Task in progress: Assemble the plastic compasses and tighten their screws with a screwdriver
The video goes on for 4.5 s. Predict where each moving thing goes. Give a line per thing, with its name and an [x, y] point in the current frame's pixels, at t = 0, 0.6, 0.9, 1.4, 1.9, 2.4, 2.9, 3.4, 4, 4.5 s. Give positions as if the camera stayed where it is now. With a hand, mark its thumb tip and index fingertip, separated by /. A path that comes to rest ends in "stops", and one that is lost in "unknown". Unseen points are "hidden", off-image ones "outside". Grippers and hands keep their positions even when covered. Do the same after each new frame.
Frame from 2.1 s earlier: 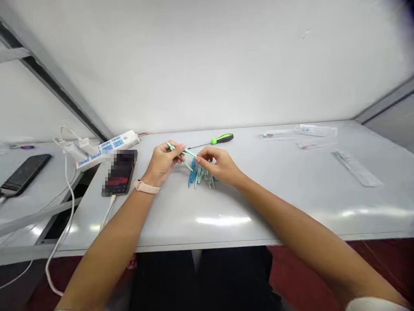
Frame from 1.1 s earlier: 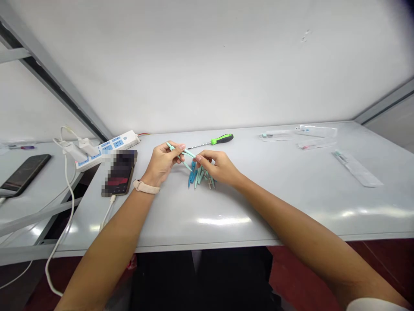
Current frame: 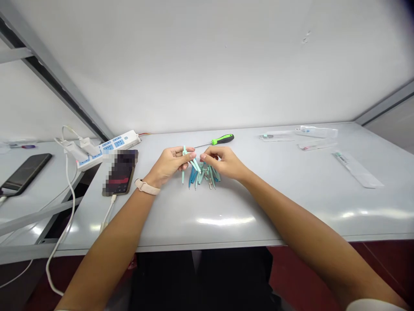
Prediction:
mint green plastic compass: [188, 161] [193, 176] [187, 160] [186, 166] stops
left hand: [199, 154]/[196, 151] [206, 179]/[208, 169] [196, 157]/[198, 151] [193, 161]/[191, 159] [193, 164]/[190, 159] [181, 153]/[176, 161] [177, 159]/[168, 158] [177, 160]/[169, 159] stops
right hand: [200, 155]/[205, 165] [203, 146]/[208, 156] [205, 158]/[211, 165] [208, 154]/[218, 162] [210, 146]/[222, 163] [219, 143]/[231, 152] [222, 151]/[230, 150] [219, 151]/[227, 153] [219, 152]/[223, 154] [214, 150]/[216, 155]

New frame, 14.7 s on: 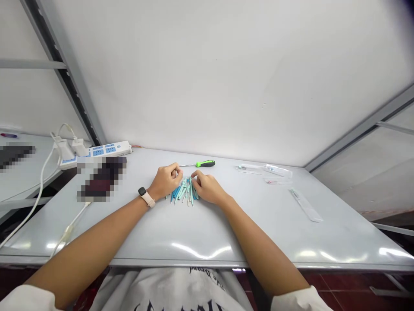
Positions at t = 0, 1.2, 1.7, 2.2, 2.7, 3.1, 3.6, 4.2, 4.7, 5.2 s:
mint green plastic compass: [191, 190] [191, 190] [191, 190] [192, 215] [195, 217] [198, 218] [199, 217] [199, 201] [194, 187] [181, 172]
left hand: [181, 172]/[178, 177] [184, 188]/[188, 189] [185, 191]/[187, 192] [184, 190]/[188, 191] [185, 191]/[189, 191] [185, 191]/[189, 191] [185, 191]/[189, 191] [187, 190]/[189, 192] [194, 196]/[193, 194] [185, 176]/[180, 177]
right hand: [194, 181]/[190, 179] [188, 189]/[186, 189] [189, 190]/[187, 194] [187, 198]/[188, 199] [188, 199]/[190, 199] [190, 196]/[194, 199] [193, 203]/[200, 207] [194, 185]/[204, 192] [196, 174]/[199, 182] [194, 220]/[193, 218]

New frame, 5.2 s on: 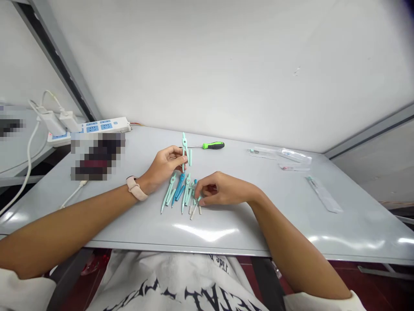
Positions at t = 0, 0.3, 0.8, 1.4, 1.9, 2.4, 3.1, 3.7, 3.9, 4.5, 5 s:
mint green plastic compass: [186, 152] [188, 153] [187, 154] [192, 154] [194, 157] [197, 161] [196, 160] [196, 161] [195, 160] [191, 155] [180, 153]
thin white pencil lead insert: [195, 208] [193, 205] [192, 202] [211, 151] [211, 150] [209, 157] hidden hidden hidden hidden hidden
left hand: [191, 157]/[185, 158] [192, 159]/[186, 159] [191, 158]/[185, 159] [196, 162]/[190, 161] [196, 162]/[194, 162] [198, 166]/[195, 166] [198, 167]/[195, 167] [199, 169]/[195, 167] [199, 169]/[194, 167] [198, 166]/[190, 162] [193, 163]/[184, 160]
right hand: [200, 205]/[199, 203] [199, 204]/[201, 204] [198, 201]/[201, 200] [214, 149]/[215, 152] [213, 149]/[211, 152] [202, 158]/[202, 156] [201, 159]/[199, 160] [201, 160]/[201, 162] [200, 161]/[200, 163] [199, 161]/[198, 164] [195, 186]/[192, 189]

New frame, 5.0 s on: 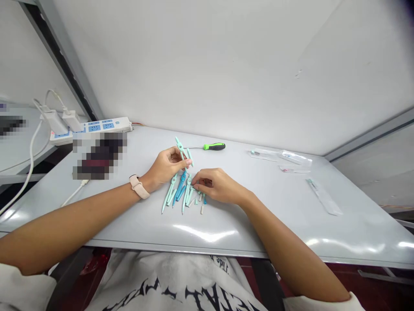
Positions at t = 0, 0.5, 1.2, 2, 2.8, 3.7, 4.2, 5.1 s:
left hand: [195, 164]/[186, 160] [195, 162]/[184, 159] [194, 158]/[185, 152] [193, 154]/[185, 155] [194, 155]/[186, 155] [196, 158]/[187, 157] stops
right hand: [196, 186]/[193, 189] [197, 182]/[196, 187] [203, 168]/[197, 169] [199, 166]/[200, 167] [197, 169]/[197, 169] [195, 171]/[197, 171] [197, 168]/[194, 176] [199, 168]/[197, 174]

